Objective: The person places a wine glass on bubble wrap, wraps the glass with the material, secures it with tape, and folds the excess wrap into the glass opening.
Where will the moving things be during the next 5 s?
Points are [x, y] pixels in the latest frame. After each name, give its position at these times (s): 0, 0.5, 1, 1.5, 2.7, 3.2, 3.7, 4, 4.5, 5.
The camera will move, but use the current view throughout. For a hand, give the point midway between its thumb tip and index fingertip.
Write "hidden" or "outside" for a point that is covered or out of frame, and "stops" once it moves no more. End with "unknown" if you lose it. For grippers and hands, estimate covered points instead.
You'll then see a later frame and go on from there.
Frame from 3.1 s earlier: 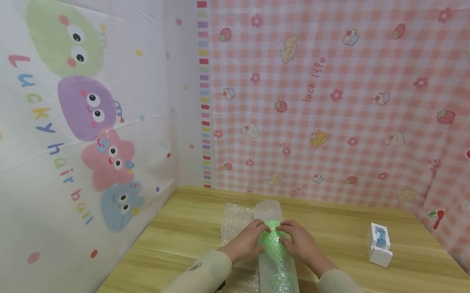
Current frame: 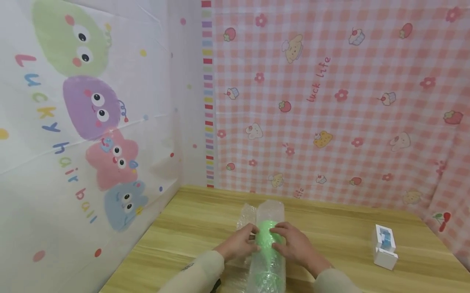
bubble wrap sheet: [262, 247] [268, 248] [268, 248] [267, 249] [267, 248] [267, 249] [267, 248] [270, 248] [275, 250] [274, 250]

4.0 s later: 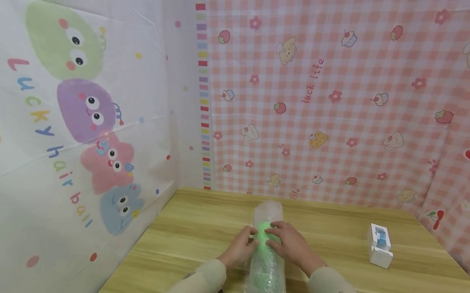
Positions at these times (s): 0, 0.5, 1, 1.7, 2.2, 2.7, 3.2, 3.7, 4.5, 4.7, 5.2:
green wine glass: [266, 251] [271, 253] [269, 253] [270, 253] [272, 254] [272, 254] [272, 254] [274, 254] [280, 253] [282, 253] [286, 254]
bubble wrap sheet: [267, 249] [272, 251] [270, 251] [272, 251] [273, 250] [273, 250] [274, 251] [275, 251] [280, 250] [282, 250] [286, 250]
left hand: [257, 233] [261, 236] [256, 234] [254, 234] [256, 234] [255, 241] [255, 231] [262, 237] [269, 235] stops
right hand: [263, 233] [268, 232] [264, 233] [267, 234] [268, 234] [268, 234] [269, 234] [272, 234] [283, 235] [286, 236] [292, 238]

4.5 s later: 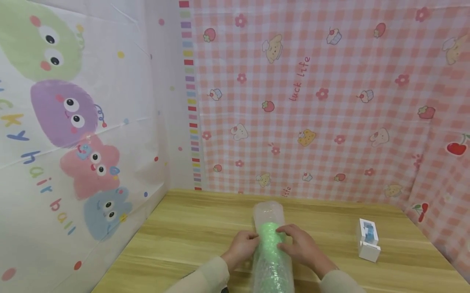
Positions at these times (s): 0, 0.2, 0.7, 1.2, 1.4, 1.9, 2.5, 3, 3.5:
green wine glass: [271, 252] [273, 252] [277, 253] [279, 253] [280, 254] [285, 253] [290, 254] [287, 254] [287, 255]
bubble wrap sheet: [271, 249] [273, 249] [277, 249] [278, 248] [279, 249] [284, 249] stops
left hand: [260, 234] [261, 233] [261, 232] [265, 233] [267, 232] [276, 231] [281, 226] stops
right hand: [274, 234] [276, 235] [282, 237] [284, 240] [285, 241] [288, 238] [289, 244] stops

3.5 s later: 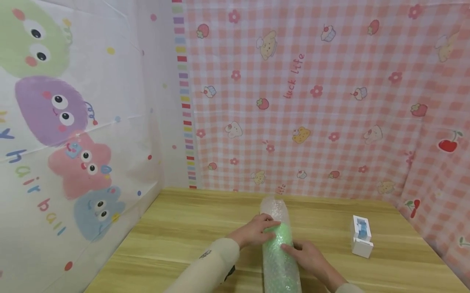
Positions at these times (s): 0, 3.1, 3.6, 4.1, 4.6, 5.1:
white and blue tape dispenser: [361, 237] [360, 238] [361, 241] [362, 244] stops
right hand: [280, 239] [361, 232] unknown

